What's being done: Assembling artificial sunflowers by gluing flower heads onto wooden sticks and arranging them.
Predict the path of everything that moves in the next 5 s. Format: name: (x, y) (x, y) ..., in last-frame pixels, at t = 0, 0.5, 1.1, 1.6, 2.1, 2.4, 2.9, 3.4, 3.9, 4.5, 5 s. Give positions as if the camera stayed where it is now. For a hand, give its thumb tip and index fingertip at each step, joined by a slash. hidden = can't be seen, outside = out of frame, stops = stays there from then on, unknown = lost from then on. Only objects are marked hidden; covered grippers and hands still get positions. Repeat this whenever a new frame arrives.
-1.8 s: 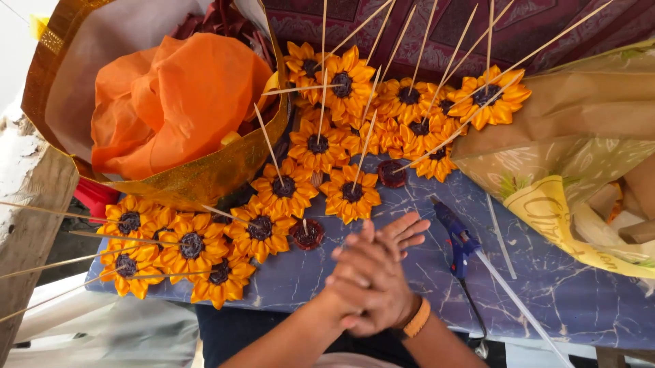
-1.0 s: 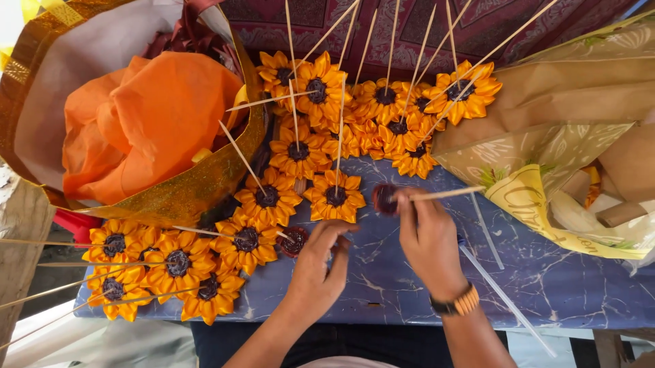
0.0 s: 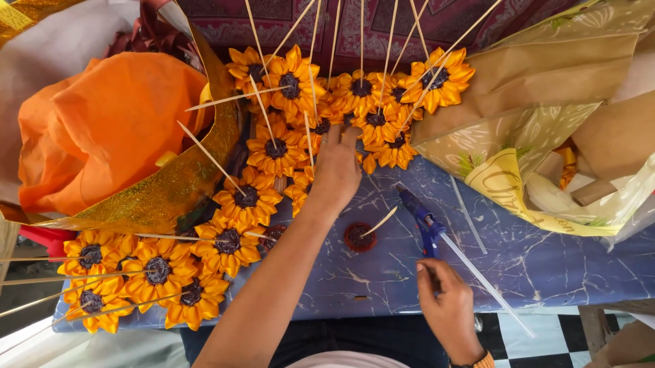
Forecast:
dark red flower center on a wooden stick: (359, 237) (359, 237) (359, 237) (359, 237) (359, 237) (359, 237) (359, 237) (359, 237) (359, 237) (377, 209) (370, 210)
blue hot glue gun: (422, 218) (422, 218) (424, 219) (421, 213) (422, 225) (409, 222) (408, 220) (433, 203) (433, 208) stops
orange satin petal: hidden hidden (371, 193) (352, 202) (353, 193) (361, 193) (363, 193) (353, 197) (338, 211) (340, 205) (355, 206)
left hand: (350, 157)/(361, 133) (379, 177)/(380, 159) (368, 186)/(378, 190) (351, 203)/(353, 189) (349, 193)/(346, 191) (356, 192)/(352, 192) (359, 192)/(356, 192) (347, 199)/(350, 189) (332, 216)/(339, 204) (339, 209)/(336, 203) (360, 212)/(349, 207)
right hand: (421, 272)/(418, 266) (423, 251)/(446, 237) (410, 232)/(434, 199) (426, 228)/(435, 203) (419, 234)/(420, 238) (407, 228)/(423, 246) (406, 227)/(427, 248) (424, 208)/(439, 215) (395, 252)/(397, 246) (393, 205)/(386, 203) (385, 205)/(381, 204)

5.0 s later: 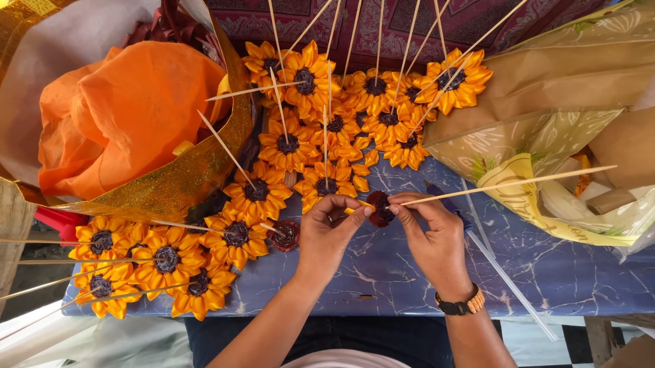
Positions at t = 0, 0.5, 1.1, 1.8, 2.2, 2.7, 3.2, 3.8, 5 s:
dark red flower center on a wooden stick: (380, 209) (376, 209) (370, 211) (379, 228) stops
orange satin petal: (363, 204) (357, 208) (351, 209) (380, 211) (398, 212) stops
left hand: (369, 210)/(358, 205) (368, 211)/(357, 208) (359, 209)/(339, 191) (344, 205)/(348, 219) (352, 192)/(370, 179) (362, 168)/(372, 161) (345, 199)/(358, 178) (367, 183)/(374, 172) (372, 187)/(372, 179)
right hand: (396, 204)/(391, 203) (394, 204)/(389, 203) (386, 206)/(381, 202) (387, 226)/(381, 227) (393, 234)/(387, 227) (422, 260)/(419, 252) (453, 245)/(468, 241) (432, 213)/(439, 228) (432, 207)/(437, 225)

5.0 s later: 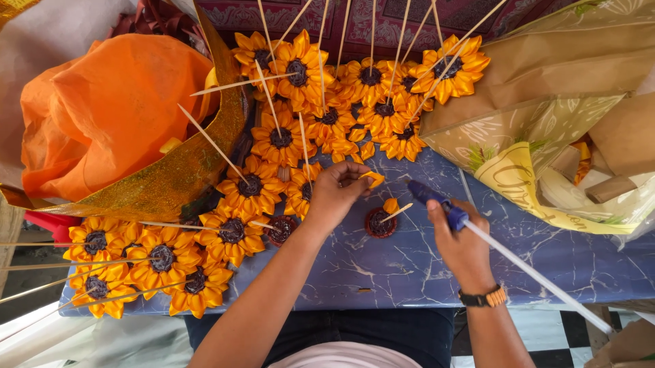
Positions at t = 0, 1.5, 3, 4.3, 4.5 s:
dark red flower center on a wooden stick: (381, 222) (381, 222) (373, 195) (395, 199) (396, 199)
blue hot glue gun: (438, 203) (467, 188) stops
orange satin petal: (391, 205) (391, 205) (397, 190) (414, 190) (415, 188)
orange satin petal: (374, 180) (373, 153) hidden (376, 197) (372, 199)
left hand: (370, 182)/(369, 173) (367, 156)/(366, 150) (367, 198)/(341, 159) (382, 201)/(368, 195) (380, 204)/(364, 201)
right hand: (431, 201)/(436, 219) (413, 240)/(414, 230) (419, 206)/(419, 185) (413, 200)/(412, 197) (412, 202)/(411, 198)

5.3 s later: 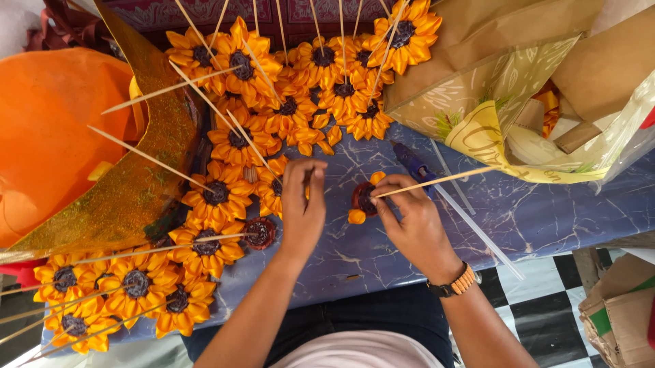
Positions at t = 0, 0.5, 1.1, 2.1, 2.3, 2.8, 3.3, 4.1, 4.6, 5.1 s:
dark red flower center on a wooden stick: (367, 198) (359, 219) stops
blue hot glue gun: (416, 167) (416, 167) (421, 169) (414, 178) (414, 175) (412, 154) (416, 157) (405, 177) (401, 179) (400, 180)
orange satin petal: (378, 178) (364, 198) stops
orange satin petal: (356, 217) (350, 239) stops
orange satin petal: (324, 147) (330, 152) (350, 158) (352, 161) (350, 163) (412, 214) (421, 220) (347, 157) stops
left hand: (323, 171)/(327, 165) (326, 158)/(335, 145) (353, 160)/(354, 145) (347, 163)/(351, 160) (343, 167)/(353, 156) (403, 210)/(440, 189) (411, 220)/(448, 195) (343, 163)/(347, 152) stops
right hand: (376, 196)/(372, 195) (405, 220)/(407, 220) (404, 176)/(416, 177) (405, 180)/(410, 198) (402, 177)/(406, 189) (395, 162)/(408, 158) (403, 161)/(414, 161) (404, 176)/(407, 195) (397, 179)/(408, 198) (395, 177)/(408, 197)

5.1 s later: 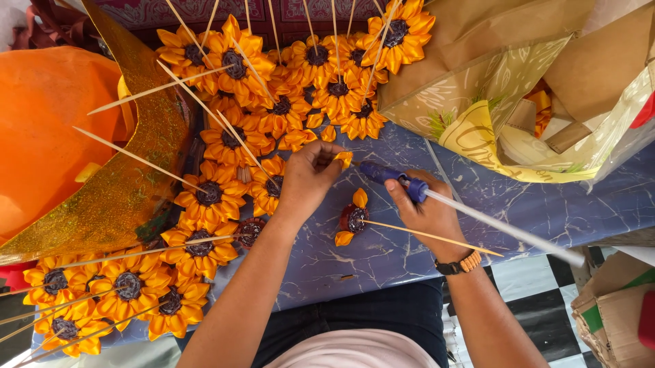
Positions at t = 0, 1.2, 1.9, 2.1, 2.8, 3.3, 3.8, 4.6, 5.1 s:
dark red flower center on a wooden stick: (354, 219) (352, 213) (348, 187) (348, 186) (349, 186) (346, 187) (343, 187) (351, 193) (363, 199)
blue hot glue gun: (394, 179) (411, 172) stops
orange satin petal: (360, 198) (357, 189) (357, 162) (357, 161) (358, 161) (355, 161) (350, 162) (351, 168) (353, 178)
orange satin petal: (344, 238) (346, 234) (333, 208) (333, 207) (334, 206) (331, 208) (331, 210) (345, 218) (373, 221)
orange satin petal: (344, 159) (331, 177) (328, 179) (328, 177) (329, 180) (326, 177) (325, 179) (330, 194) (350, 209)
left hand: (339, 164)/(343, 154) (328, 184)/(328, 170) (332, 181)/(323, 177) (333, 180)/(322, 176) (331, 184)/(322, 178) (333, 180)/(323, 177) (332, 180)/(320, 182) (342, 193)/(339, 190) (320, 184)/(327, 181)
right hand: (391, 176)/(404, 195) (365, 214)/(362, 211) (363, 193)/(360, 192) (362, 193)/(359, 192) (362, 191)/(360, 189) (360, 192)/(357, 189) (357, 192)/(353, 191) (365, 195)/(362, 194) (372, 196)/(369, 195)

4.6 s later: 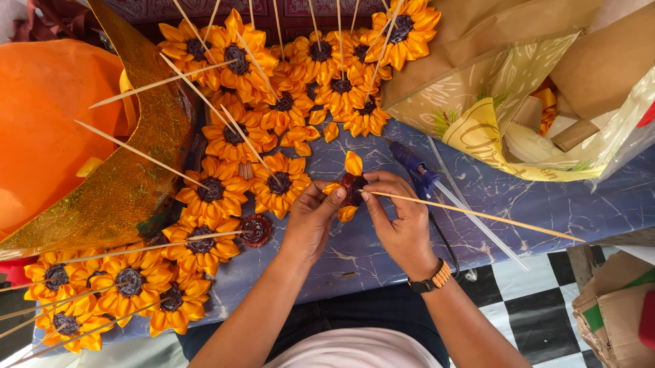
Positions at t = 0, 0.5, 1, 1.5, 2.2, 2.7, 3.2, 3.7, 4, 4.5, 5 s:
dark red flower center on a wooden stick: (353, 189) (365, 195) (358, 211) stops
blue hot glue gun: (416, 168) (416, 168) (416, 168) (416, 168) (415, 170) (415, 174) (410, 162) (395, 150) (409, 156) (403, 172) (401, 175)
orange satin petal: (353, 164) (355, 174) (360, 233) stops
orange satin petal: (347, 214) (374, 217) (362, 189) stops
orange satin petal: (332, 189) (352, 205) (365, 209) (378, 212) stops
orange satin petal: (331, 132) (331, 132) (331, 132) (330, 130) (329, 127) (336, 140) (370, 166) (403, 207) (384, 170) (350, 148) (353, 149)
left hand: (344, 189)/(341, 186) (322, 180)/(328, 177) (332, 137)/(325, 151) (355, 138)/(340, 149) (335, 133)/(324, 139) (331, 147)/(335, 136) (369, 170)/(371, 160) (402, 207)/(412, 199) (382, 172)/(389, 160) (352, 149)/(348, 139) (353, 150)/(350, 141)
right hand: (367, 191)/(365, 190) (374, 192)/(371, 191) (367, 212)/(359, 211) (394, 222)/(391, 217) (403, 190)/(427, 168) (408, 174)/(415, 187) (397, 167)/(411, 169) (398, 160)/(408, 159) (403, 162)/(410, 164) (398, 171)/(410, 187) (395, 174)/(410, 193)

